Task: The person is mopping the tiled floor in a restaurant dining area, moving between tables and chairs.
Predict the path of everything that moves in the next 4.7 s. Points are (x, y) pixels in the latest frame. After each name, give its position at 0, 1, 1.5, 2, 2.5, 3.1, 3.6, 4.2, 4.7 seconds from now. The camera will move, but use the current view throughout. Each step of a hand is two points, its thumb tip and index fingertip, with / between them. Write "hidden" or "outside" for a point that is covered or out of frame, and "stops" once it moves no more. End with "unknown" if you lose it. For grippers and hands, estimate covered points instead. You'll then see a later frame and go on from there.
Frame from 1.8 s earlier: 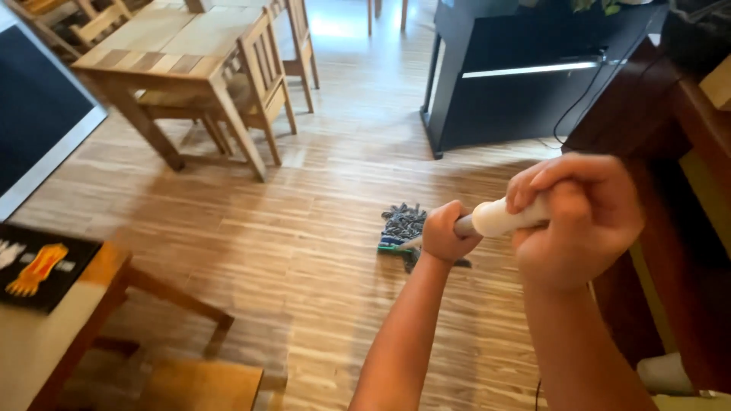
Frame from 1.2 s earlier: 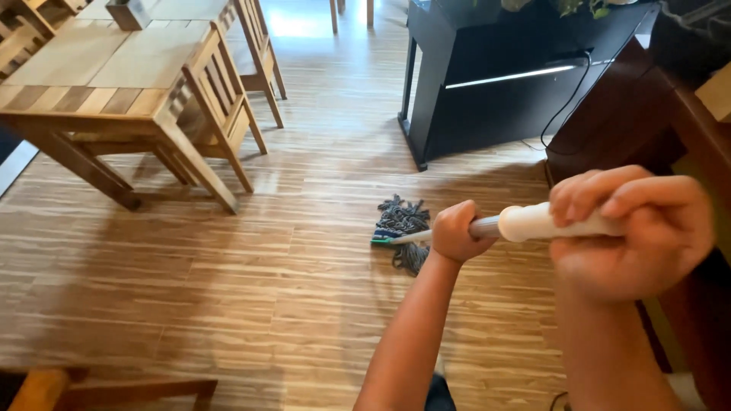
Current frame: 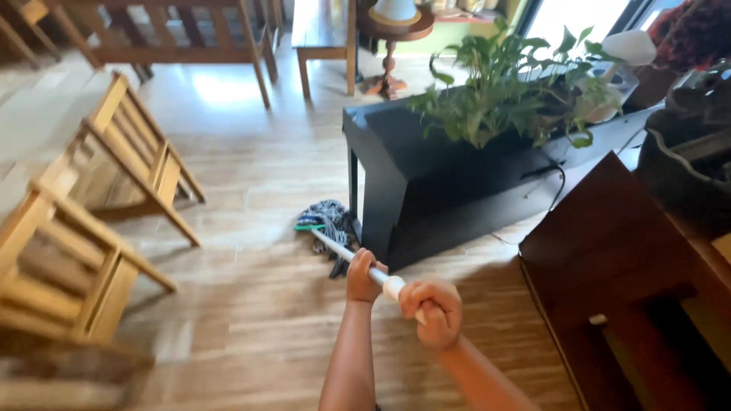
string mop with gray head and white grip: (338, 248) (332, 177) (360, 274) outside outside outside hidden outside outside
left hand: (382, 261)/(373, 265) (354, 218)/(350, 220) (402, 275)/(392, 285) (407, 391)/(400, 387) outside outside outside outside outside
right hand: (423, 302)/(418, 308) (356, 224)/(352, 229) (449, 330)/(437, 346) outside outside unknown

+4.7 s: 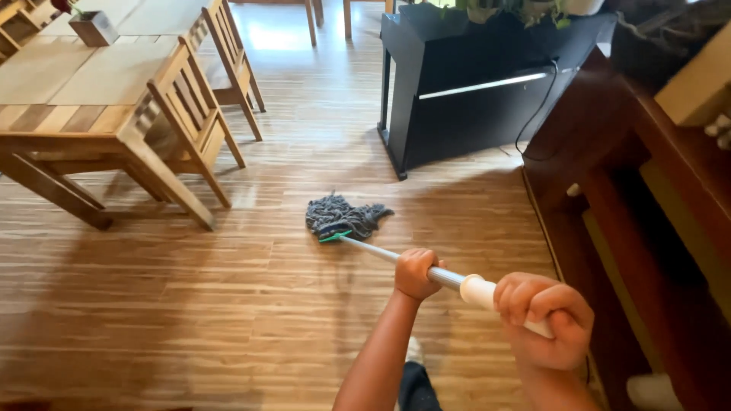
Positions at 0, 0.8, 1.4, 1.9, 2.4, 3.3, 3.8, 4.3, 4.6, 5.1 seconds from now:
string mop with gray head and white grip: (382, 252) (352, 121) (286, 55) (279, 25) (276, 6) (258, 38) (259, 74) (269, 110) (261, 122) (229, 145)
left hand: (442, 261)/(430, 266) (385, 151)/(376, 156) (318, 95)/(311, 101) (307, 72)/(300, 75) (296, 49)/(292, 52) (276, 74)/(279, 80) (282, 109)/(283, 115) (294, 141)/(297, 149) (299, 147)/(303, 154) (296, 148)/(289, 151)
right hand: (559, 316)/(533, 319) (426, 114)/(418, 130) (297, 24)/(296, 37) (271, 5)/(269, 12) outside (235, 38)/(233, 30) (232, 80)/(231, 74) (258, 133)/(254, 127) (263, 121)/(260, 112) (218, 95)/(220, 93)

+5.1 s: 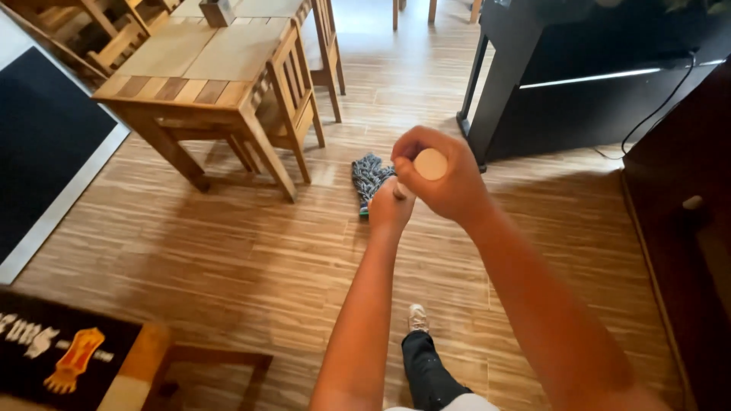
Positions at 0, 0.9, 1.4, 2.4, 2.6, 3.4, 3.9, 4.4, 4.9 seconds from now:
string mop with gray head and white grip: (368, 188) (371, 262) (356, 207) (342, 36) (345, 11) (372, 23) (384, 27) (404, 42) (401, 39)
left hand: (414, 186)/(404, 186) (413, 243)/(399, 237) (396, 197)/(389, 187) (381, 79)/(375, 88) (377, 46)/(373, 58) (386, 31)/(382, 26) (363, 11)/(374, 7) (390, 42)/(382, 38) (369, 64)/(372, 58)
right hand: (398, 164)/(399, 161) (434, 276)/(415, 270) (422, 177)/(402, 189) outside/(335, 10) outside outside outside outside (410, 0)/outside

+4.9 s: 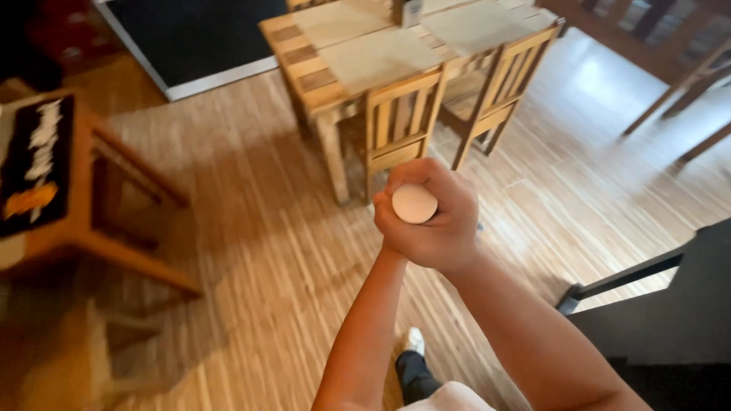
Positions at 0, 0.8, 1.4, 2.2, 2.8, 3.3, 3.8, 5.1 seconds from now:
string mop with gray head and white grip: (413, 204) (299, 284) (253, 263) (269, 242) (290, 233) (276, 172) (293, 159) (246, 186)
left hand: (399, 188)/(411, 184) (313, 259)/(310, 246) (311, 250)/(293, 245) (299, 232)/(287, 219) (299, 210)/(298, 209) (285, 177)/(291, 154) (319, 177)/(310, 163) (328, 209)/(309, 185)
right hand: (381, 192)/(397, 185) (197, 310)/(198, 298) (174, 264)/(186, 246) (128, 275)/(148, 264) (215, 220)/(228, 236) (305, 124)/(293, 144) (316, 127)/(303, 146) (295, 172)/(298, 195)

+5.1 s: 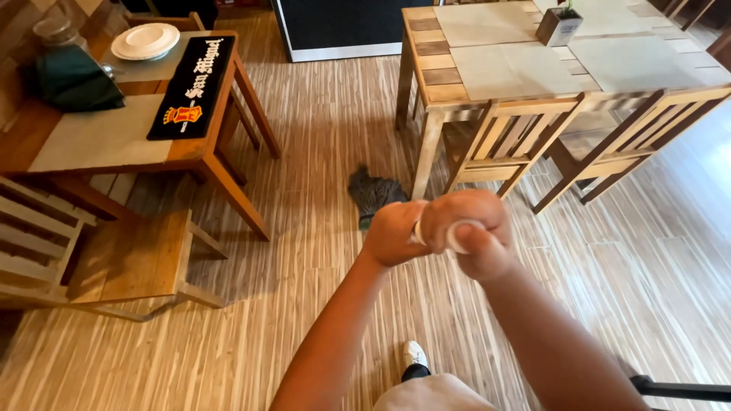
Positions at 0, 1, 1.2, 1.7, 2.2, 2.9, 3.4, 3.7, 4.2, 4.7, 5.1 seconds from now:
string mop with gray head and white grip: (377, 205) (359, 179) (371, 146) (381, 94) (382, 44) (350, 34) (339, 87) (378, 145) (513, 246) (296, 335) (281, 311)
left hand: (444, 249)/(430, 214) (395, 236)/(411, 210) (410, 192)/(424, 171) (434, 105)/(439, 96) (380, 38)/(389, 28) (349, 28)/(357, 17) (371, 93)/(377, 83) (435, 132)/(431, 117) (549, 251)/(508, 203) outside/(381, 345) (328, 377)/(360, 322)
right hand: (468, 233)/(449, 251) (411, 236)/(388, 225) (416, 192)/(396, 188) (434, 114)/(416, 127) (391, 39)/(376, 59) (358, 23)/(347, 44) (378, 91)/(369, 108) (441, 128)/(421, 143) (550, 227)/(495, 251) (390, 379)/(361, 366) (369, 356)/(344, 339)

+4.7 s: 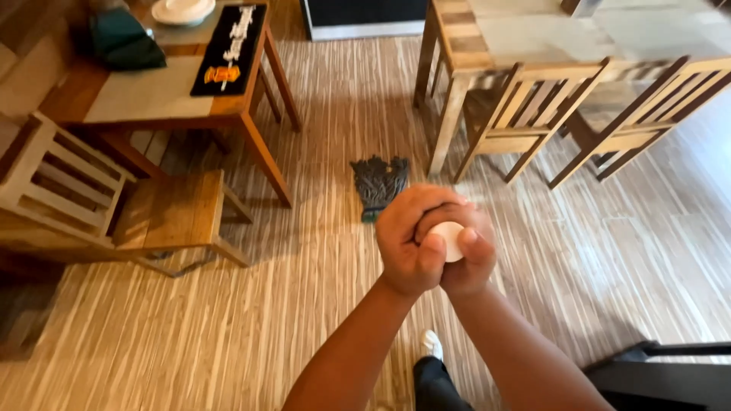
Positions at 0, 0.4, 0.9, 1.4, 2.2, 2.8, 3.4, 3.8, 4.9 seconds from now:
string mop with gray head and white grip: (377, 200) (355, 191) (364, 115) (357, 70) (331, 59) (287, 81) (287, 151) (302, 167) (353, 163)
left hand: (443, 237)/(455, 203) (414, 222)/(430, 195) (384, 155)/(393, 142) (364, 97)/(361, 91) (325, 76)/(349, 67) (276, 89)/(295, 67) (388, 153)/(364, 92) (425, 173)/(402, 100) (427, 176)/(419, 129)
right hand: (462, 236)/(427, 242) (436, 231)/(405, 229) (393, 167)/(383, 169) (370, 100)/(362, 108) (356, 57)/(340, 77) (279, 38)/(263, 56) (394, 80)/(371, 107) (467, 111)/(426, 120) (471, 125)/(432, 148)

